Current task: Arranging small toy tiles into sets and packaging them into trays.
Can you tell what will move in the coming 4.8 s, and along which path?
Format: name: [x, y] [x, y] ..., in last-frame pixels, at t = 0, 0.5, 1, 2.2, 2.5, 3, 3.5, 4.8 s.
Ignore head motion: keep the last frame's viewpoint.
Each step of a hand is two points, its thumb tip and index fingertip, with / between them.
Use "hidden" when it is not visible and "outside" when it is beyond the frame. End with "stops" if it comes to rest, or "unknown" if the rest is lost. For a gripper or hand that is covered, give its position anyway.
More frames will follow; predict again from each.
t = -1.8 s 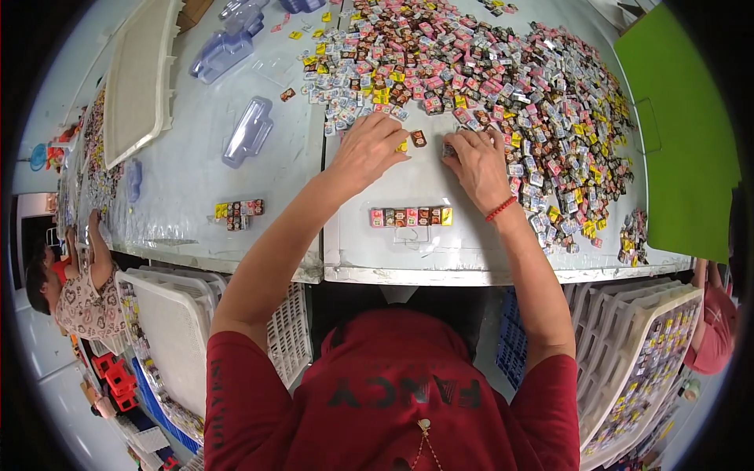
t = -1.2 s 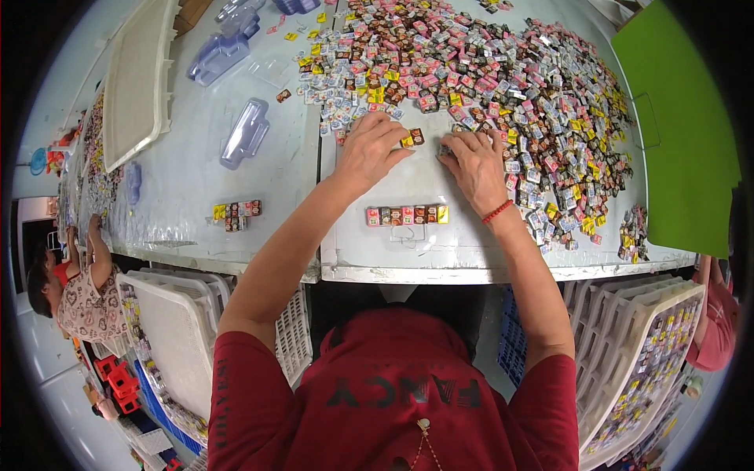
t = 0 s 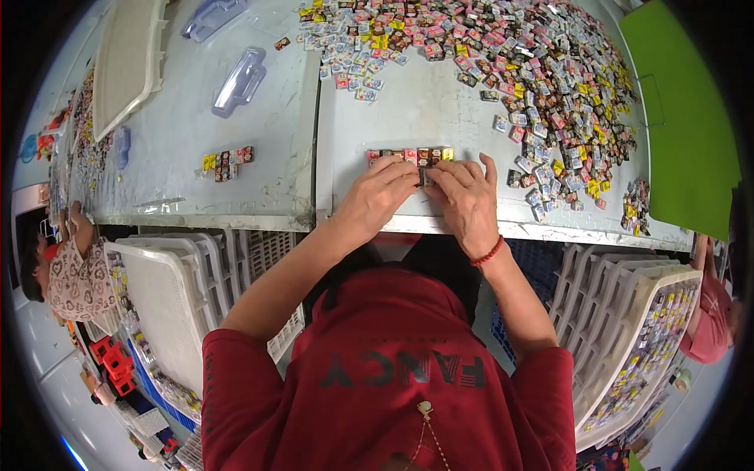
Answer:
clear plastic blister tray: [411, 161] [411, 161] [411, 161] [412, 162] [411, 163] [402, 160] [222, 162] [230, 155]
yellow toy tile: [405, 135] [400, 151] [396, 166] [398, 170] [398, 172] [389, 170] [214, 176] hidden
brown toy tile: hidden hidden hidden [415, 171] [417, 173] [416, 171] [244, 165] hidden
blue and white toy tile: [428, 178] [421, 176] [423, 171] [428, 174] [430, 176] [431, 175] [255, 161] hidden
left hand: [409, 189]/[415, 178] [397, 189]/[408, 177] [400, 212]/[409, 177] [363, 148]/[365, 140] [375, 142]/[373, 147] [365, 142]/[364, 143] [209, 158]/[211, 157] [247, 64]/[246, 71]
right hand: [434, 188]/[432, 172] [423, 188]/[423, 174] [424, 196]/[424, 180] [460, 158]/[470, 145] [458, 161]/[467, 149] [461, 157]/[463, 145] [276, 137]/[280, 125] [366, 164]/[362, 151]

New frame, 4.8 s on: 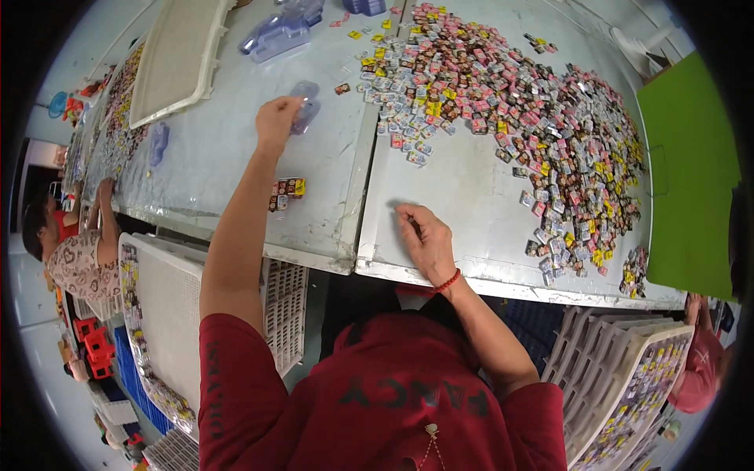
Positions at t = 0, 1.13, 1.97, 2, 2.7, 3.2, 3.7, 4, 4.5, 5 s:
clear plastic blister tray: [302, 108] [444, 230] stops
yellow toy tile: hidden hidden hidden hidden hidden hidden hidden hidden [527, 139] [512, 179]
left hand: [299, 101]/[296, 108] [483, 168]/[491, 155] [494, 191]/[502, 173] [493, 192]/[500, 174] [470, 191]/[474, 178] [479, 153]/[484, 149] [445, 177]/[452, 172] [460, 167]/[468, 159] [512, 152]/[518, 147] [446, 179]/[441, 171]
right hand: [401, 220]/[400, 208] [541, 185]/[542, 172] [514, 194]/[516, 183] [512, 194]/[516, 184] [509, 177]/[515, 168] [505, 182]/[511, 174] [500, 190]/[502, 181] [523, 184]/[522, 173] [532, 159]/[528, 148] [518, 181]/[520, 170]

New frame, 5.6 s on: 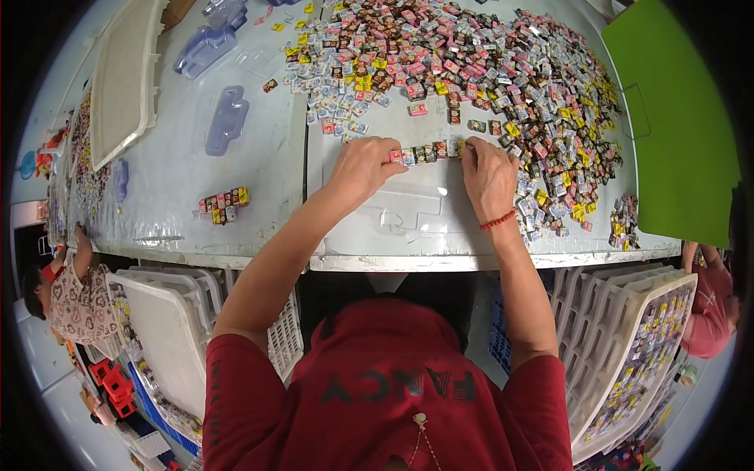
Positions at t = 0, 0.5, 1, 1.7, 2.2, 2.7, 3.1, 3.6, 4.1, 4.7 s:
black toy tile: [419, 154] [421, 156] [420, 156] [420, 157] [422, 159] [388, 203] [388, 196] [398, 192] stops
black toy tile: [430, 152] [432, 155] [430, 156] [431, 157] [431, 159] [399, 202] [398, 196] [409, 192] stops
brown toy tile: [441, 150] [442, 154] [443, 156] [442, 156] [441, 159] [410, 200] [410, 197] [420, 192] stops
blue and white toy tile: [408, 157] [410, 155] [409, 157] [409, 158] [412, 161] [402, 172] [393, 182] [382, 195] [388, 191] [388, 191]
white toy tile: [452, 148] [454, 153] [455, 156] [454, 156] hidden hidden hidden [431, 192] stops
yellow toy tile: [463, 147] [465, 152] [466, 157] [466, 157] hidden hidden hidden [443, 190] stops
pink toy tile: [396, 157] [400, 156] [398, 158] [397, 160] hidden hidden hidden [372, 197] [376, 192] [378, 190]
left hand: [400, 172]/[395, 153] [408, 172]/[414, 140] [404, 170]/[413, 144] [403, 171]/[409, 146] [414, 170]/[422, 148] [377, 211]/[384, 196] [379, 204]/[380, 190] [379, 207]/[379, 187] [378, 202]/[376, 190] [376, 200]/[372, 192]
right hand: [468, 150]/[472, 143] [455, 166]/[453, 137] [472, 168]/[469, 143] [470, 167]/[467, 142] [452, 167]/[446, 144] [421, 207]/[415, 186] [420, 208]/[424, 185] [437, 209]/[447, 182] [442, 209]/[446, 194] [445, 210]/[446, 196]

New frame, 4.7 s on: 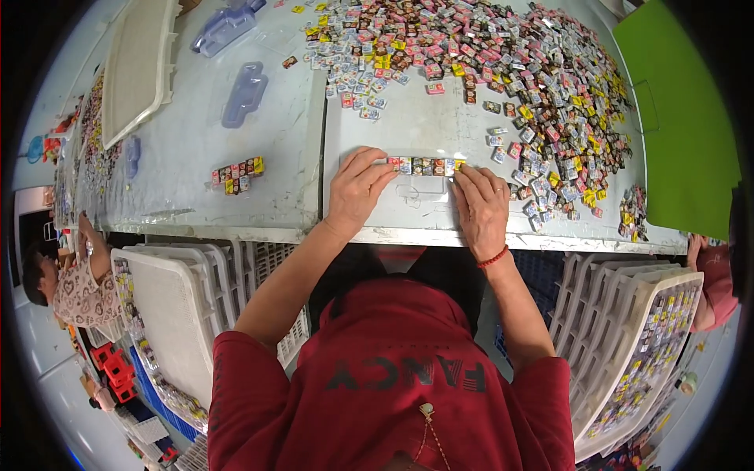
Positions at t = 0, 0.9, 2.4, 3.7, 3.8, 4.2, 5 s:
pink toy tile: [435, 88] [435, 88] [403, 122] hidden hidden hidden hidden
black toy tile: hidden hidden hidden [420, 114] [421, 108] [421, 126] [426, 182]
brown toy tile: hidden hidden [441, 101] [431, 112] [431, 105] [441, 121] [439, 157]
left hand: [390, 175]/[387, 166] [409, 111]/[415, 87] [401, 130]/[402, 119] [416, 123]/[417, 107] [414, 119]/[416, 104] [414, 140]/[414, 126] [419, 195]/[420, 185]
right hand: [459, 187]/[461, 172] [461, 113]/[459, 98] [441, 107]/[444, 98] [436, 117]/[434, 98] [435, 115]/[430, 96] [441, 129]/[442, 113] [436, 193]/[436, 180]

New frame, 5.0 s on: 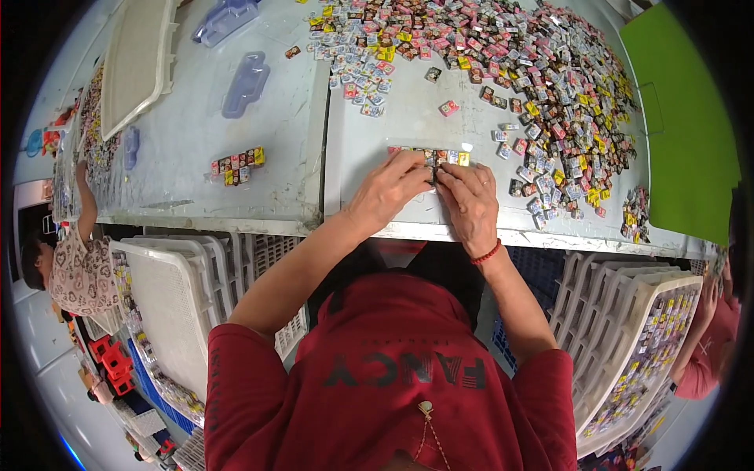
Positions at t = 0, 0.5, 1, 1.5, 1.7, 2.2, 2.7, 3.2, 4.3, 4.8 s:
clear plastic blister tray: [431, 161] [431, 161] [431, 161] [431, 159] [434, 161] [418, 155] [419, 153] [271, 152] [236, 160] [236, 160]
yellow toy tile: [464, 158] [464, 158] [464, 158] [466, 156] [469, 161] [450, 158] [455, 156] [310, 140] hidden hidden
brown toy tile: [445, 150] [442, 173] [442, 171] [445, 171] [447, 176] hidden hidden hidden hidden hidden
left hand: [424, 188]/[426, 178] [416, 188]/[420, 177] [417, 190]/[417, 178] [384, 148]/[388, 152] [394, 146]/[392, 150] [411, 180]/[405, 150] [381, 139]/[373, 123] [248, 141]/[244, 132] [263, 82]/[264, 82] [255, 67]/[254, 79]
right hand: [441, 187]/[442, 174] [444, 186]/[444, 174] [446, 187]/[446, 176] [476, 162]/[481, 152] [477, 164]/[482, 150] [464, 163]/[470, 146] [469, 159]/[474, 144] [339, 136]/[342, 118] [358, 184]/[356, 169] [355, 187]/[351, 172]

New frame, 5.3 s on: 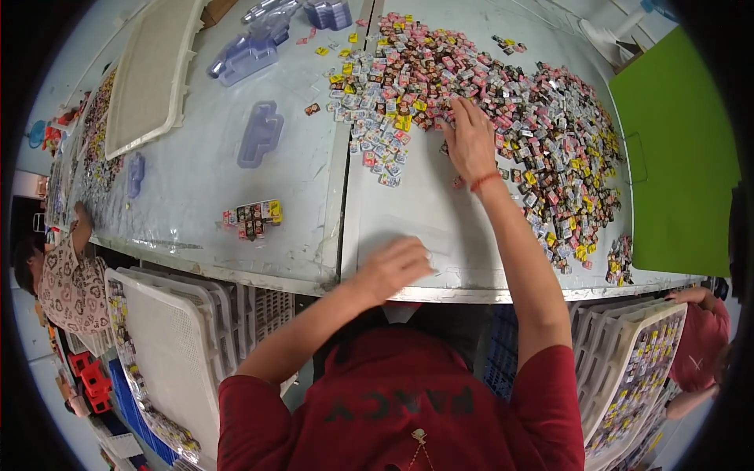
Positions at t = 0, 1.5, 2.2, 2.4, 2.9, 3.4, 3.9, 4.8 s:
clear plastic blister tray: [412, 250] [434, 252] stops
left hand: [420, 271]/[425, 262] [406, 169]/[413, 160] [451, 178]/[453, 161] [430, 159]/[427, 147] [407, 174]/[413, 161] [405, 182]/[410, 168] [425, 169]/[429, 159] [450, 140]/[448, 133]
right hand: [446, 124]/[453, 106] [488, 175]/[486, 164] [463, 184]/[467, 172] [465, 181]/[472, 170] [460, 194]/[461, 182] [470, 197]/[470, 183] [491, 173]/[493, 161] [489, 177]/[489, 171]

